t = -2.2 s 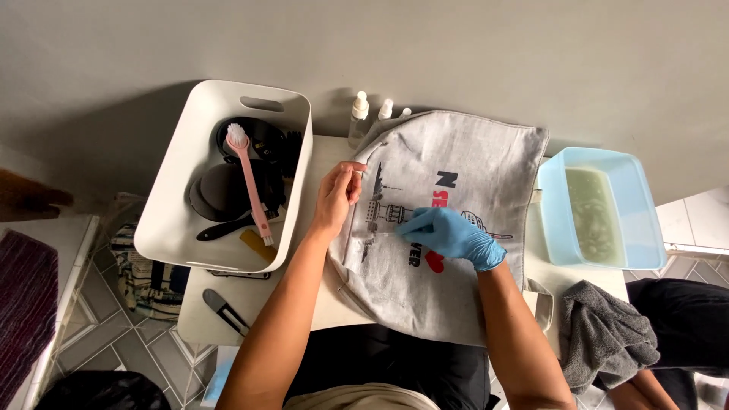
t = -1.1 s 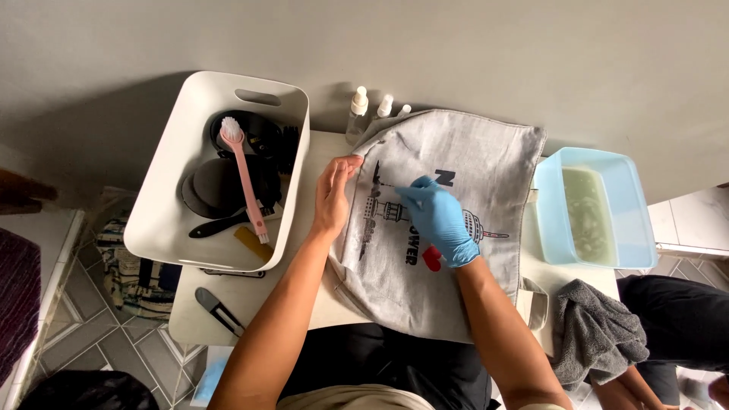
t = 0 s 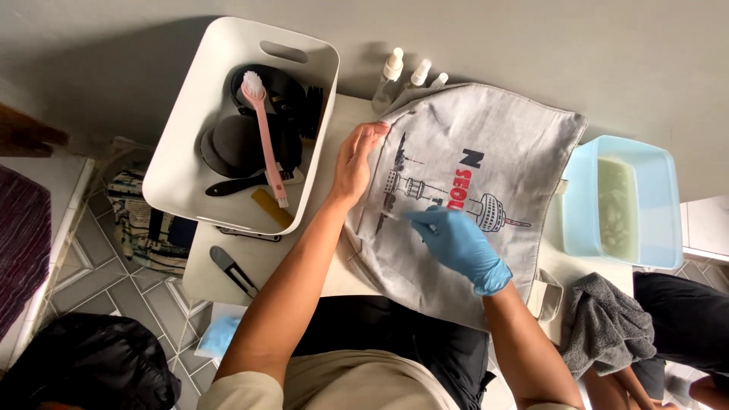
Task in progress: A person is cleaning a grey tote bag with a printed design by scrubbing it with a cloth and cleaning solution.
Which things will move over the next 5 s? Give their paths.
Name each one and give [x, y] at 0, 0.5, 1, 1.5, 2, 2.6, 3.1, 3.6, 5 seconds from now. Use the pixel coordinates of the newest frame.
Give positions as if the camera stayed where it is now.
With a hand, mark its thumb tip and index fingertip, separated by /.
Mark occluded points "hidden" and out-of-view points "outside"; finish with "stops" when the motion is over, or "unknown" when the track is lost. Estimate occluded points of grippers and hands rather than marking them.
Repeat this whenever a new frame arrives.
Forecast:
clear toothbrush: [403, 218] [409, 243] [394, 251] [462, 218] [453, 285] [461, 297] [485, 256] [484, 283] [467, 310]
right hand: [412, 228]/[403, 217] [421, 255]/[411, 240] [421, 263]/[412, 253] [471, 231]/[465, 220] [462, 290]/[456, 280] [465, 297]/[463, 294] [492, 266]/[491, 258] [488, 291]/[487, 282] [474, 313]/[471, 307]

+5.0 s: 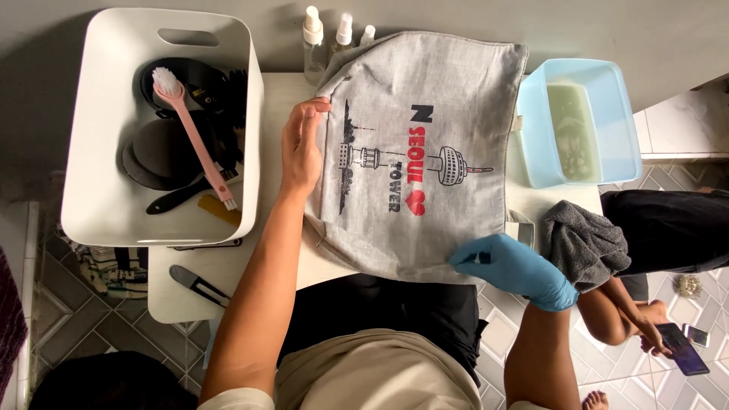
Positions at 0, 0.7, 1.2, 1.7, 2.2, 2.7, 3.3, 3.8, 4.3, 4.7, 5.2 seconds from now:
clear toothbrush: [447, 265] [459, 238] [443, 224] [442, 141] [448, 138] [423, 163] [422, 173] [432, 140] [425, 137] [420, 143] [414, 163]
right hand: [454, 267]/[450, 261] [470, 243]/[466, 240] [451, 221]/[448, 218] [445, 141]/[448, 134] [453, 138]/[455, 131] [431, 170]/[426, 164] [433, 175]/[425, 168] [446, 143]/[439, 137] [443, 143]/[436, 137] [437, 152]/[429, 146] [428, 170]/[415, 162]

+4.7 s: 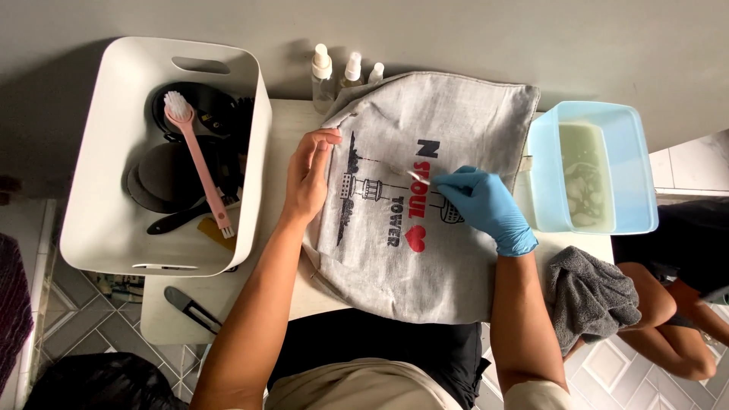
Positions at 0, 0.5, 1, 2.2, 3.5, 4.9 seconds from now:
clear toothbrush: [424, 180] [417, 199] [434, 169] [447, 174] [436, 181] [593, 124]
right hand: [440, 190]/[433, 184] [430, 207]/[418, 198] [442, 179]/[438, 174] [450, 184]/[451, 175] [442, 187]/[439, 180] [588, 131]/[585, 121]

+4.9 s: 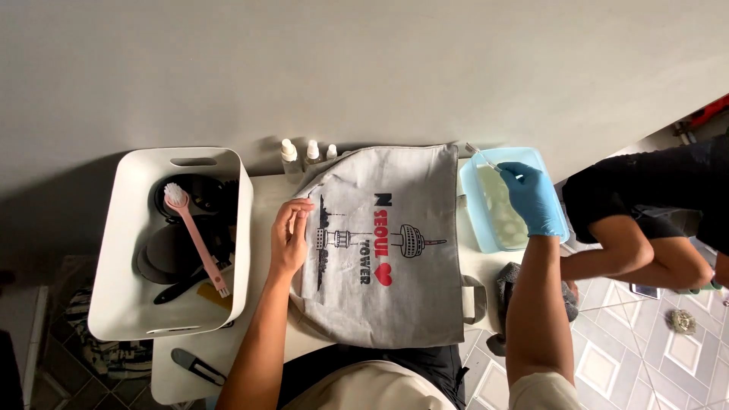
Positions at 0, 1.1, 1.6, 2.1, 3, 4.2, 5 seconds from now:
clear toothbrush: [497, 169] [481, 170] stops
dark grey cloth: [507, 294] [520, 303] [357, 269] [354, 258] [366, 248] [343, 277] [376, 347]
left hand: [301, 208]/[312, 210] [299, 213]/[309, 213] [305, 215]/[314, 207] [311, 210]/[318, 193] [320, 209]/[329, 193] [306, 206]/[322, 195] [318, 205]/[323, 189]
right hand: [500, 172]/[497, 164] [552, 301]/[551, 312] [381, 236]/[393, 191] [355, 248]/[334, 239] [333, 255]/[333, 223] [365, 262]/[357, 233] [391, 370]/[362, 361]

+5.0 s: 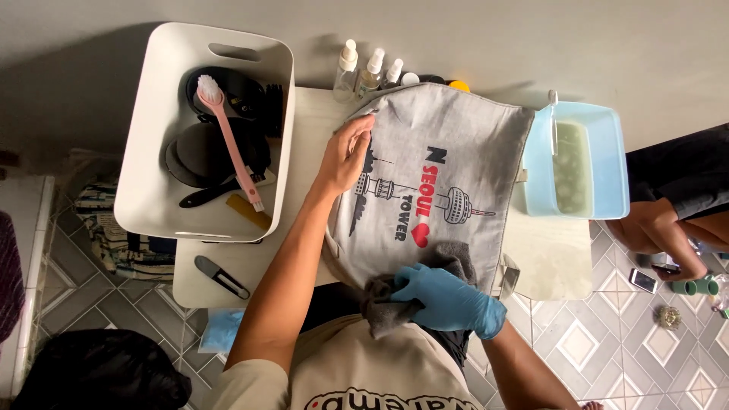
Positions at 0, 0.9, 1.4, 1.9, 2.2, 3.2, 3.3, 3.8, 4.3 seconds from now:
grey printed tote bag: [427, 191] [429, 198] [428, 227] [429, 228] [424, 228] [422, 236] stops
dark grey cloth: [412, 290] [395, 228] [421, 271] [414, 235] [433, 223] [399, 185] [399, 189] [402, 280] [389, 193]
left hand: [368, 133]/[375, 116] [368, 129]/[377, 119] [375, 189]/[377, 168] [355, 164]/[363, 121] [365, 152]/[361, 120] [354, 156]/[364, 138] [356, 147]/[361, 135] [357, 142]/[363, 130] [358, 147]/[358, 139]
right hand: [417, 315]/[388, 301] [396, 257]/[379, 245] [436, 249]/[420, 223] [371, 192]/[368, 160] [450, 175]/[440, 154] [397, 154]/[393, 119] [388, 159]/[394, 119] [389, 280]/[363, 270] [376, 172]/[372, 140]

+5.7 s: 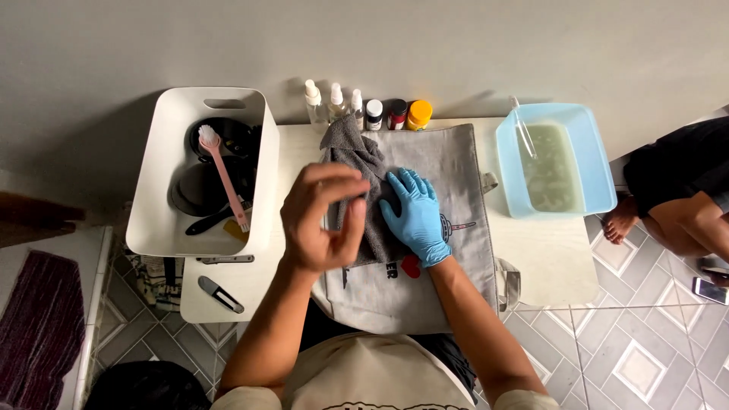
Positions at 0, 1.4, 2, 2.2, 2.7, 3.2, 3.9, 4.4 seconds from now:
dark grey cloth: [370, 191] [442, 187] [369, 180] [366, 213] [378, 205] [367, 192] [379, 216] [399, 306]
left hand: [359, 202]/[371, 188] [326, 165]/[328, 149] [331, 153]/[334, 149] [334, 152]/[334, 150] [328, 149]/[333, 150] [319, 156]/[327, 150] [342, 156]/[336, 149] [336, 155]/[335, 153]
right hand: [383, 205]/[390, 175] [448, 179]/[451, 152] [351, 201]/[347, 186] [347, 242]/[339, 230] [376, 190]/[367, 175] [348, 195]/[345, 185] [344, 224]/[344, 195] [386, 307]/[399, 314]

